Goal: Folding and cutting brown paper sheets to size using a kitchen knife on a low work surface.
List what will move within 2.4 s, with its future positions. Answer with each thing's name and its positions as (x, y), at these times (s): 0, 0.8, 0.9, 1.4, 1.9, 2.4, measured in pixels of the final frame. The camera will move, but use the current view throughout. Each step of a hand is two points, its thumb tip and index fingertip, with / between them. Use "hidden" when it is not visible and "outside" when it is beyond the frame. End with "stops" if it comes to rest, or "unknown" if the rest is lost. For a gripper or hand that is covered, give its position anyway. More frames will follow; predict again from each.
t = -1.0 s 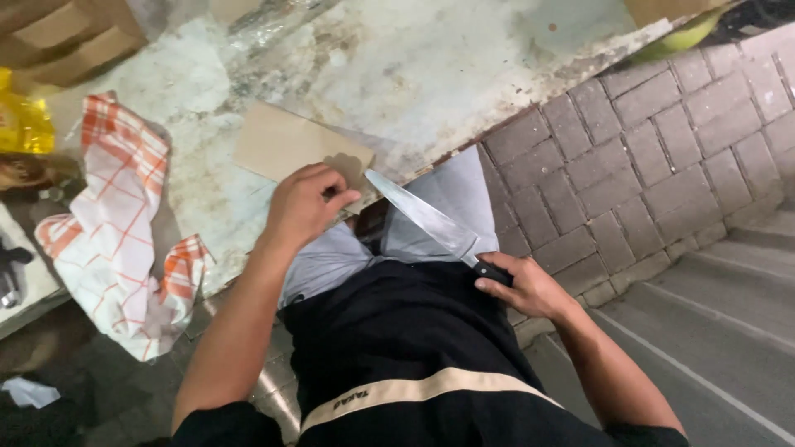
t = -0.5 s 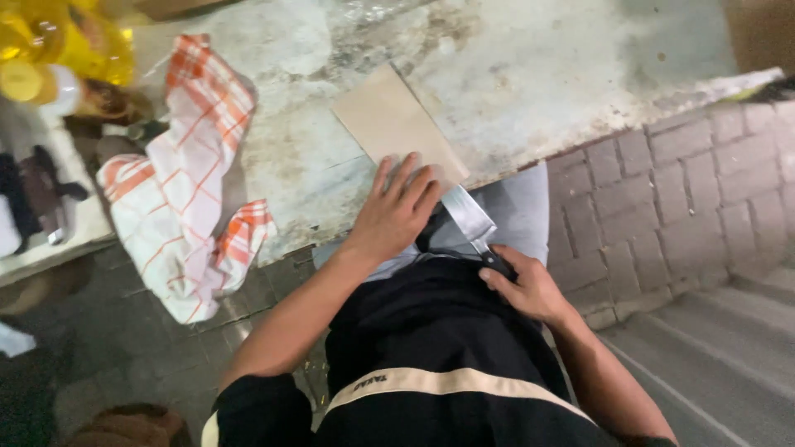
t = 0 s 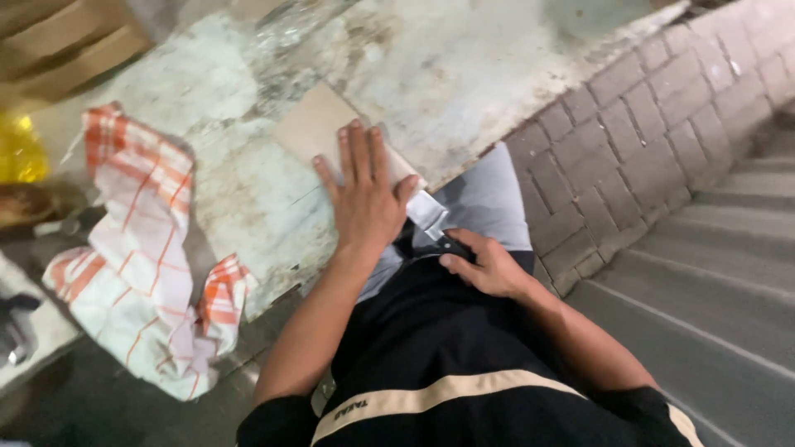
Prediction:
folded brown paper sheet: (348, 149) (347, 151) (348, 150) (358, 150) (374, 171) (388, 172)
kitchen knife with black handle: (420, 207) (435, 204) (433, 203) (440, 208) (446, 215) (424, 189)
left hand: (417, 173)/(374, 130) (421, 174)/(368, 128) (423, 175)/(370, 129) (428, 183)/(386, 131) (443, 189)/(398, 137) (411, 157)/(364, 110)
right hand: (445, 258)/(439, 236) (467, 261)/(459, 236) (457, 258)/(451, 234) (466, 267)/(461, 245) (476, 271)/(466, 255) (446, 252)/(438, 229)

